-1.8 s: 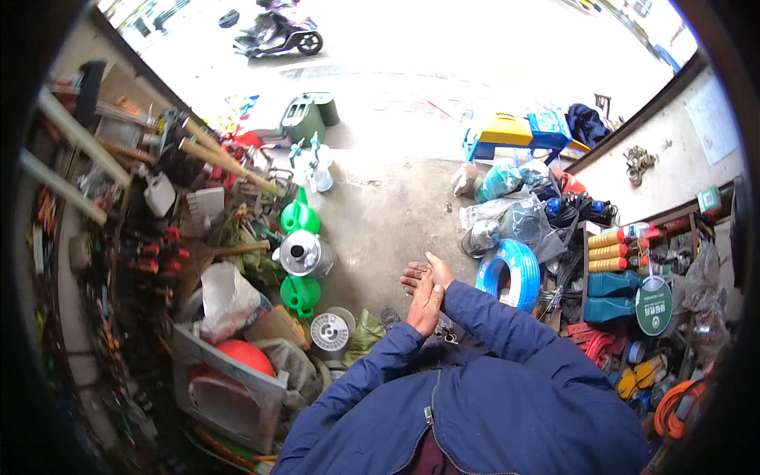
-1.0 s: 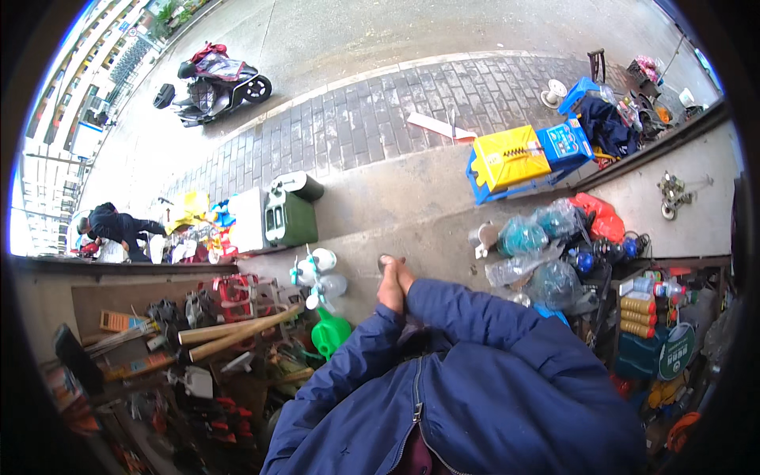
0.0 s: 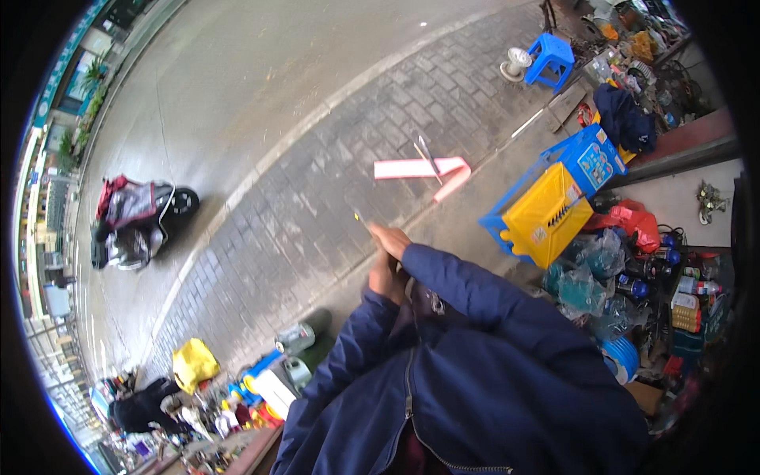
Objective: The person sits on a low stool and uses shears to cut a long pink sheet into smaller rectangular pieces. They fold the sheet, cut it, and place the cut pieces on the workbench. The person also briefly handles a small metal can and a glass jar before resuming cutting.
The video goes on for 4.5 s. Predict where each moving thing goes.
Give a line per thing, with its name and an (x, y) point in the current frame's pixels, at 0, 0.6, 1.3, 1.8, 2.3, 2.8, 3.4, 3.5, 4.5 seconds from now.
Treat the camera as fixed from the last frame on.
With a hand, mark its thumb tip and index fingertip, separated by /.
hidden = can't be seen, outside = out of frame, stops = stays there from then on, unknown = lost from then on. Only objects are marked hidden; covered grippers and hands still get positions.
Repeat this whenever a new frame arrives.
long pink sheet: (427, 167) (427, 167) (427, 167) (432, 171) (429, 143) (419, 96) (446, 15) outside outside
black-handled knife with bamboo stick: (430, 159) (430, 159) (430, 159) (426, 158) (437, 158) (428, 99) (483, 23) outside outside
left hand: (385, 248)/(400, 241) (334, 191)/(337, 193) (379, 168)/(377, 165) (386, 175)/(386, 170) (394, 158)/(395, 159) (418, 92)/(425, 94) (424, 6)/(430, 15) outside outside
right hand: (369, 225)/(374, 232) (461, 196)/(466, 198) (430, 173)/(434, 173) (433, 174)/(435, 171) (422, 166)/(421, 172) (411, 97)/(419, 93) (462, 23)/(461, 24) (461, 1)/(461, 3) outside

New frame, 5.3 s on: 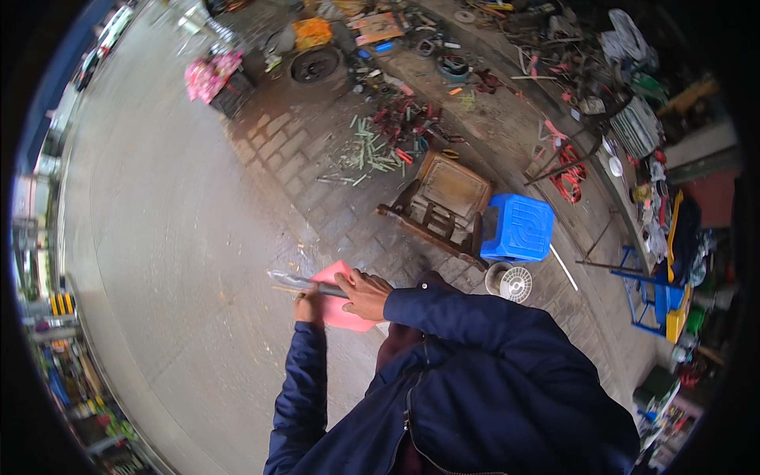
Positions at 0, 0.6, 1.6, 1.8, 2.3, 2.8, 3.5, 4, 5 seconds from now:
long pink sheet: (342, 306) (268, 210) (307, 138) (303, 138) (316, 126) (349, 136) (368, 155) (370, 160) (425, 121)
black-handled knife with bamboo stick: (311, 285) (237, 233) (290, 138) (294, 130) (296, 138) (323, 168) (344, 189) (351, 196) (415, 123)
small wooden chair: (442, 208) (444, 204) (497, 111) (522, 94) (545, 80) (522, 69) (514, 70) (507, 46) hidden
left hand: (311, 281)/(314, 285) (236, 216)/(238, 214) (289, 121)/(290, 128) (292, 114)/(295, 121) (298, 116)/(300, 123) (321, 144)/(324, 151) (338, 172)/(342, 178) (344, 181)/(346, 185) (418, 131)/(419, 133)
right hand: (349, 299)/(343, 272) (431, 245)/(445, 241) (486, 135)/(489, 138) (526, 96)/(530, 103) (548, 52)/(545, 49) (512, 35)/(506, 36) (512, 32)/(508, 39) (477, 27)/(481, 26) (437, 95)/(420, 94)

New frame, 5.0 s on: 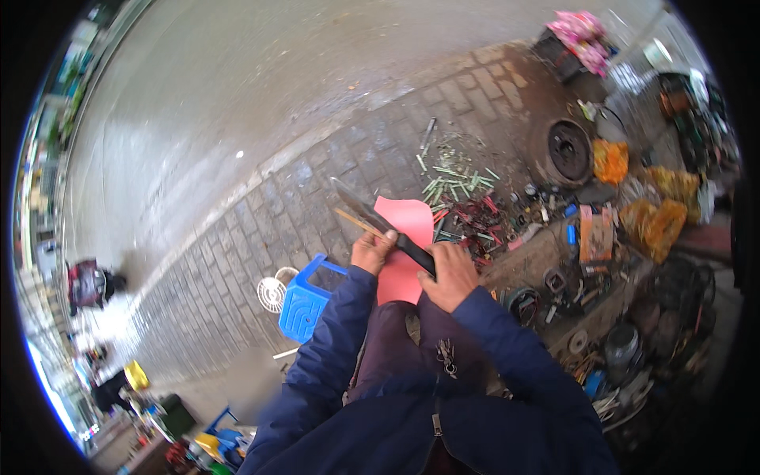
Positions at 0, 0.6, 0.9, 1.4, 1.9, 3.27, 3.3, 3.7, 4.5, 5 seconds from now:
long pink sheet: (401, 243) (370, 232) (374, 255) (386, 317) (438, 422) (406, 419) (407, 420) (416, 424) outside outside
black-handled knife with bamboo stick: (386, 229) (381, 224) (379, 236) (390, 289) (382, 378) (310, 429) (311, 430) (308, 431) (337, 458) (337, 458)
left hand: (392, 232)/(393, 232) (377, 243)/(377, 237) (369, 253)/(368, 246) (384, 328)/(378, 318) (433, 440)/(428, 432) (411, 422)/(404, 414) (412, 423)/(405, 415) (418, 427)/(408, 420) outside outside
right hand: (425, 271)/(432, 249) (397, 252)/(401, 241) (394, 256)/(398, 252) (401, 296)/(406, 291) (394, 365)/(393, 356) (330, 422)/(318, 413) (331, 423)/(319, 414) (321, 424)/(311, 414) (415, 471)/outside (413, 449)/(408, 448)

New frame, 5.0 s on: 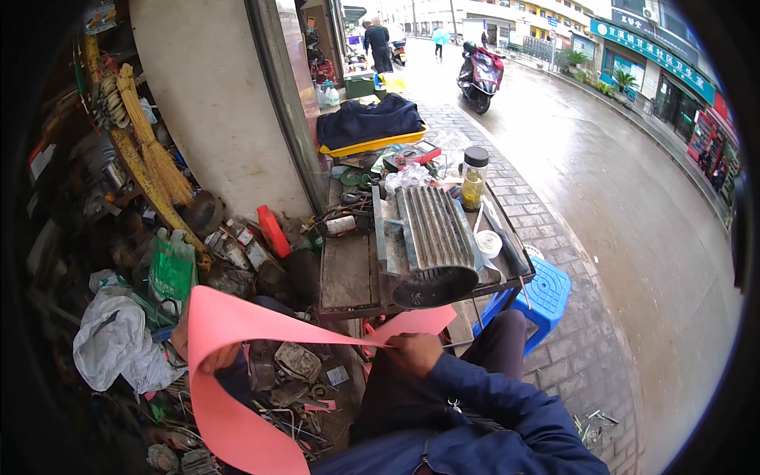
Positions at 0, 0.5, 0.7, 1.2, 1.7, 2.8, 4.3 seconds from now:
long pink sheet: (226, 327) (314, 223) (300, 188) (347, 216) (355, 210) (357, 191) (357, 191)
glass jar of tea: (473, 182) (473, 182) (473, 182) (473, 182) (473, 182) (492, 150) (337, 327)
round black jar lid: (476, 156) (476, 156) (476, 156) (476, 156) (476, 156) (517, 126) (325, 318)
left hand: (189, 344)/(199, 355) (238, 303)/(249, 305) (286, 275)/(294, 270) (333, 237)/(332, 245) (336, 249)/(328, 243) (274, 256)/(272, 244) (328, 352)/(328, 275)
right hand: (388, 351)/(389, 342) (584, 95)/(594, 96) outside (419, 121)/(416, 124) (499, 162)/(495, 157) (499, 137)/(500, 128) (340, 361)/(331, 308)

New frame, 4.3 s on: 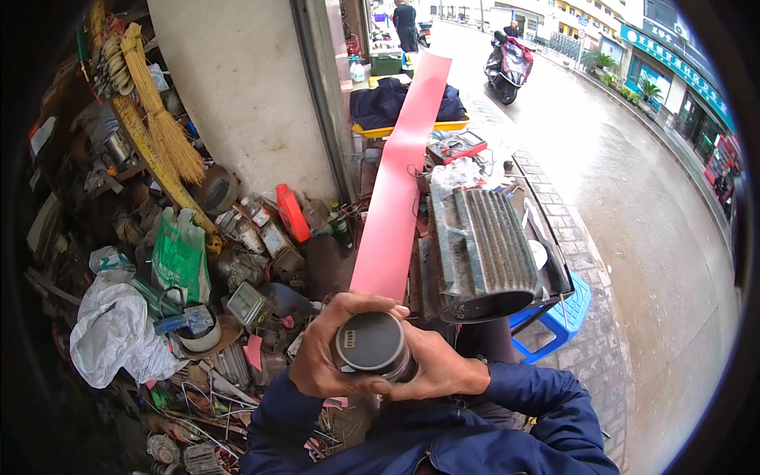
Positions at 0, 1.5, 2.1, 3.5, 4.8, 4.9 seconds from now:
glass jar of tea: (389, 359) (607, 320) (634, 315) (561, 376) (403, 370) (393, 376)
round black jar lid: (369, 341) (399, 294) (376, 296) (369, 286) (391, 359) (383, 365)
left hand: (391, 399)/(386, 299) (408, 324)/(406, 251) (381, 328)/(385, 253) (370, 325)/(364, 236) (391, 415)/(416, 339) (383, 423)/(405, 337)
right hand: (383, 387)/(374, 327) (600, 315)/(618, 290) (628, 316)/(653, 280) (553, 393)/(557, 299) (401, 397)/(383, 340) (396, 401)/(376, 348)

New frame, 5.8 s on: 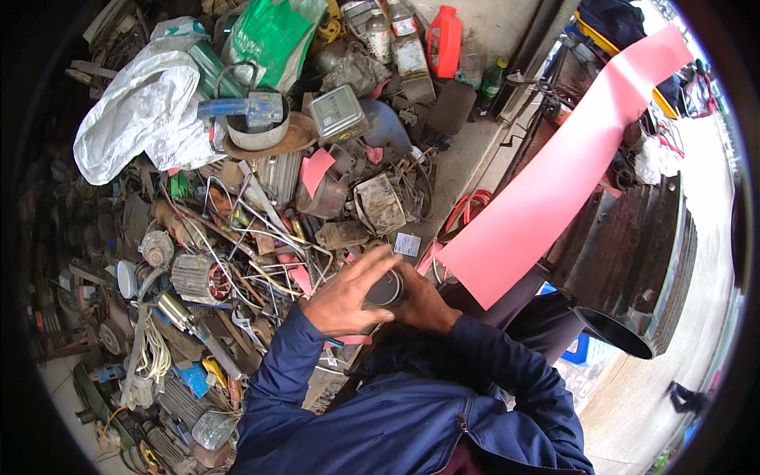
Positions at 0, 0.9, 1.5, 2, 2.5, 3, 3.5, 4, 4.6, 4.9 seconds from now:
black-handled knife with bamboo stick: (661, 293) (661, 293) (661, 293) (661, 293) (661, 293) (661, 293) (662, 303) (679, 317) (687, 331) (687, 331)
glass jar of tea: (387, 291) (428, 231) (414, 235) (406, 237) hidden hidden hidden hidden hidden hidden
round black jar lid: (381, 286) (426, 224) (412, 230) (405, 233) hidden hidden hidden hidden hidden hidden
left hand: (388, 317)/(397, 256) (389, 231)/(406, 217) (381, 234)/(400, 214) (371, 208)/(376, 188) outside (646, 315)/(663, 271) (644, 197)/(643, 159) (652, 220)/(653, 177) (649, 225)/(639, 200) (633, 208)/(630, 211)
right hand: (384, 310)/(388, 262) (410, 245)/(421, 221) (402, 246)/(409, 220) (404, 253)/(410, 228) (456, 314)/(457, 301) (625, 373)/(632, 369) (626, 323)/(644, 311) (624, 332)/(641, 317) (617, 304)/(628, 289) (652, 335)/(661, 297)

